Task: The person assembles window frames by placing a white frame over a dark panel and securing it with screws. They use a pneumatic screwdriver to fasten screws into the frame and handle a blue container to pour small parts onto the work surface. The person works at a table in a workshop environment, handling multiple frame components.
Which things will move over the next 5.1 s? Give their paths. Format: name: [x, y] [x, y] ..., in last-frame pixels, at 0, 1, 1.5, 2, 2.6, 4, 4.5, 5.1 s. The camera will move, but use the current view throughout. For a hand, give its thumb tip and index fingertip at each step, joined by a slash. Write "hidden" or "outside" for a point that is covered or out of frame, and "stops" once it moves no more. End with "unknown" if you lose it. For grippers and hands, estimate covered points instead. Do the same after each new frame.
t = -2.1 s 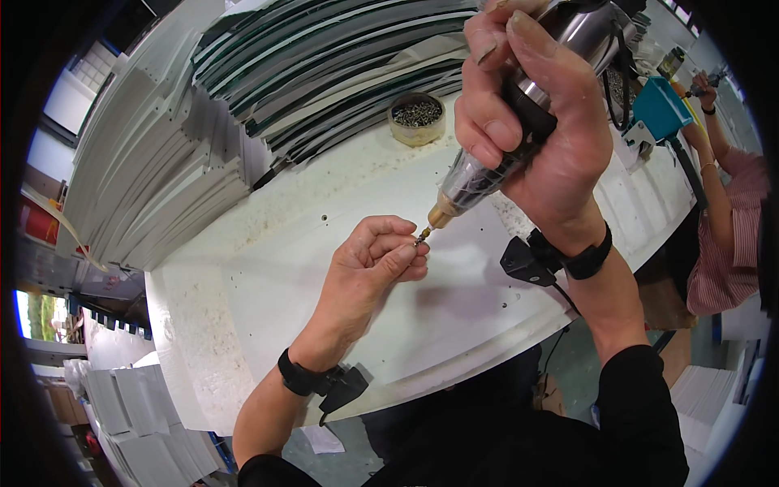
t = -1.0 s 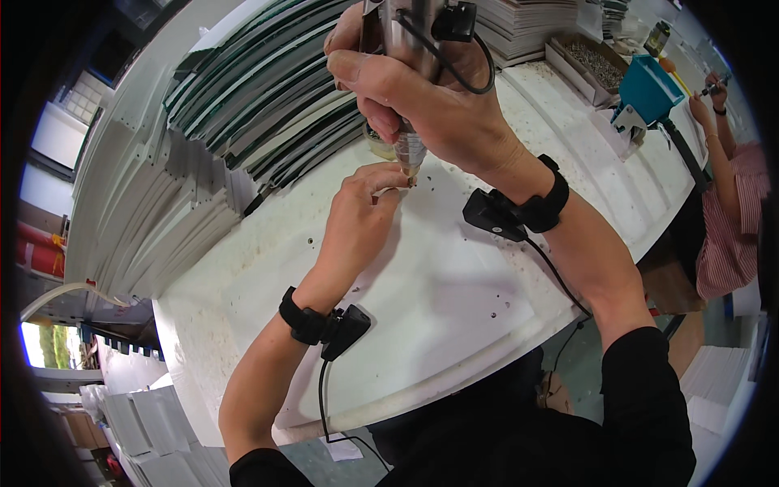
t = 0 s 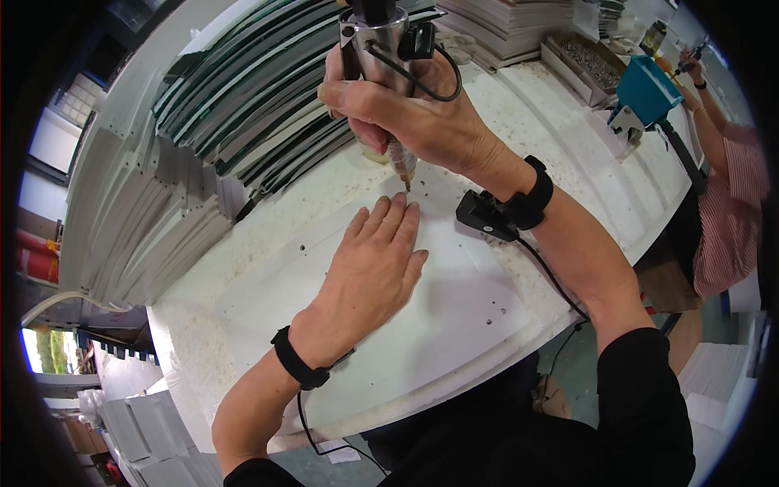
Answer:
silver pneumatic screwdriver: [383, 79] [407, 189] [363, 255] [382, 247] [409, 235] [218, 462] [213, 446] [189, 479]
small metal screw: hidden hidden hidden hidden hidden [339, 386] [334, 386] [287, 413]
left hand: [418, 255]/[412, 205] [306, 299]/[305, 284] [337, 287]/[335, 284] [365, 283]/[362, 277] [331, 303]/[327, 291] [299, 434]/[286, 418] [292, 434]/[280, 422] [280, 425]/[269, 421]
right hand: [321, 96]/[338, 104] [347, 121]/[317, 112] [303, 158]/[288, 153] unknown

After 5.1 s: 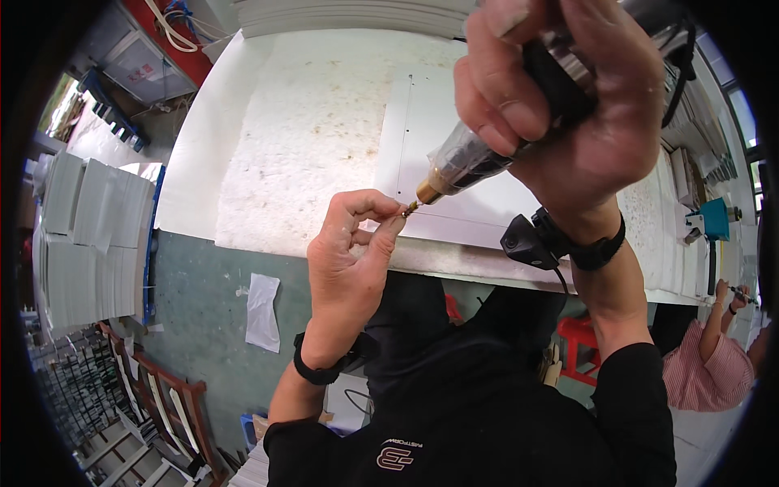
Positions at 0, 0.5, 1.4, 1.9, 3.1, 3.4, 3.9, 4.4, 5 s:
silver pneumatic screwdriver: [548, 97] [503, 90] [487, 94] [686, 106] [667, 87] [637, 56] [614, 41] outside outside
small metal screw: [403, 214] [416, 205] [419, 214] hidden hidden [414, 210] stops
small metal screw: hidden hidden hidden hidden hidden [443, 164] [443, 159] [426, 85] [420, 85]
left hand: [397, 220]/[389, 204] [394, 217]/[402, 193] [403, 234]/[408, 187] [441, 192]/[449, 174] [491, 139]/[485, 138] [466, 135]/[460, 127] [459, 128]/[453, 123] [418, 87]/[422, 73] [405, 90]/[413, 71]

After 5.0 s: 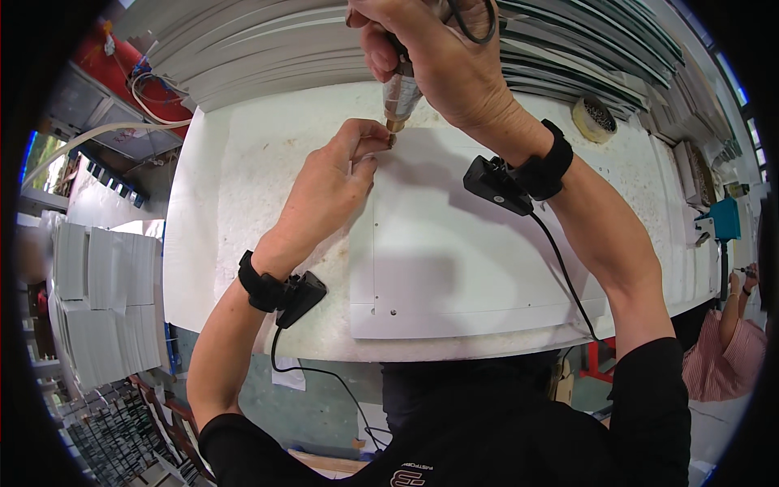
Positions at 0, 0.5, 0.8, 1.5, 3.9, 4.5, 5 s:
silver pneumatic screwdriver: [411, 43] [413, 50] [396, 48] [677, 145] [582, 316] [535, 347] [524, 353]
left hand: [372, 163]/[379, 134] [374, 188]/[380, 150] [372, 190]/[379, 151] [513, 207]/[510, 191] [406, 337]/[391, 312] [400, 333]/[387, 310] [393, 334]/[381, 309]
right hand: outside/[365, 11] outside/[367, 18] [325, 19]/[344, 39] [718, 91]/[685, 76] [717, 191]/[677, 187] [708, 229]/[613, 274] [715, 232]/[570, 286]

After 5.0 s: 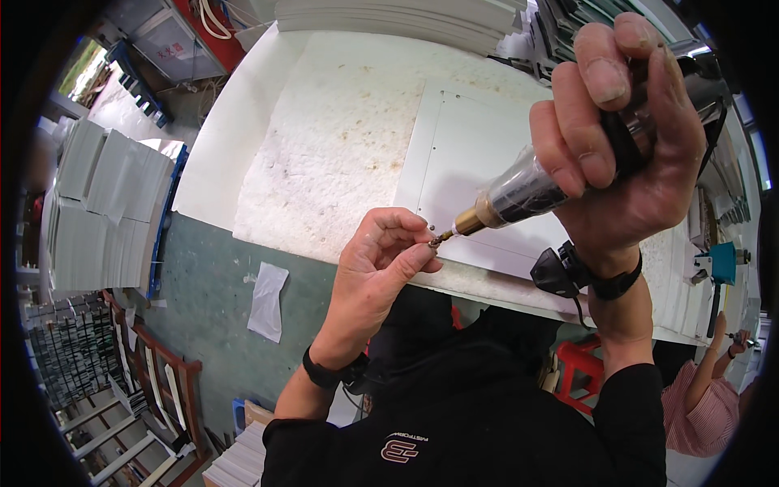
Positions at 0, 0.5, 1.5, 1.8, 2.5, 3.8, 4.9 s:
silver pneumatic screwdriver: [606, 149] [528, 117] [465, 109] [490, 100] [701, 172] [664, 151] [505, 50]
small metal screw: [432, 245] [419, 207] stops
small metal screw: hidden hidden hidden hidden hidden [466, 212] [430, 148]
left hand: [426, 247]/[419, 222] [405, 218]/[407, 193] [406, 249]/[420, 234] [407, 246]/[419, 233] [554, 162]/[557, 157] [486, 211]/[476, 192] [414, 154]/[422, 135]
right hand: [681, 73]/[625, 38] outside/[457, 36] [363, 140]/[391, 143] [376, 118]/[386, 110] [717, 141]/[700, 121] [722, 103]/[693, 92] outside

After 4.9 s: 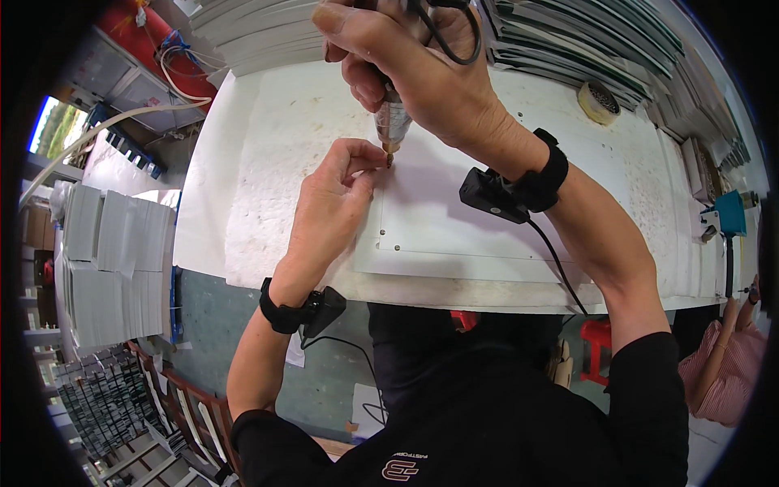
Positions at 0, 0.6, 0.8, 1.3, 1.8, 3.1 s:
silver pneumatic screwdriver: [396, 61] [373, 63] [372, 67] [671, 94] [673, 118] [625, 96]
left hand: [372, 176]/[376, 155] [369, 213]/[376, 197] [371, 212]/[378, 194] [491, 163]/[489, 153] [528, 163]/[527, 156] [463, 200]/[450, 185]
right hand: [324, 17]/[323, 26] [299, 64]/[326, 86] [292, 82]/[310, 86] unknown

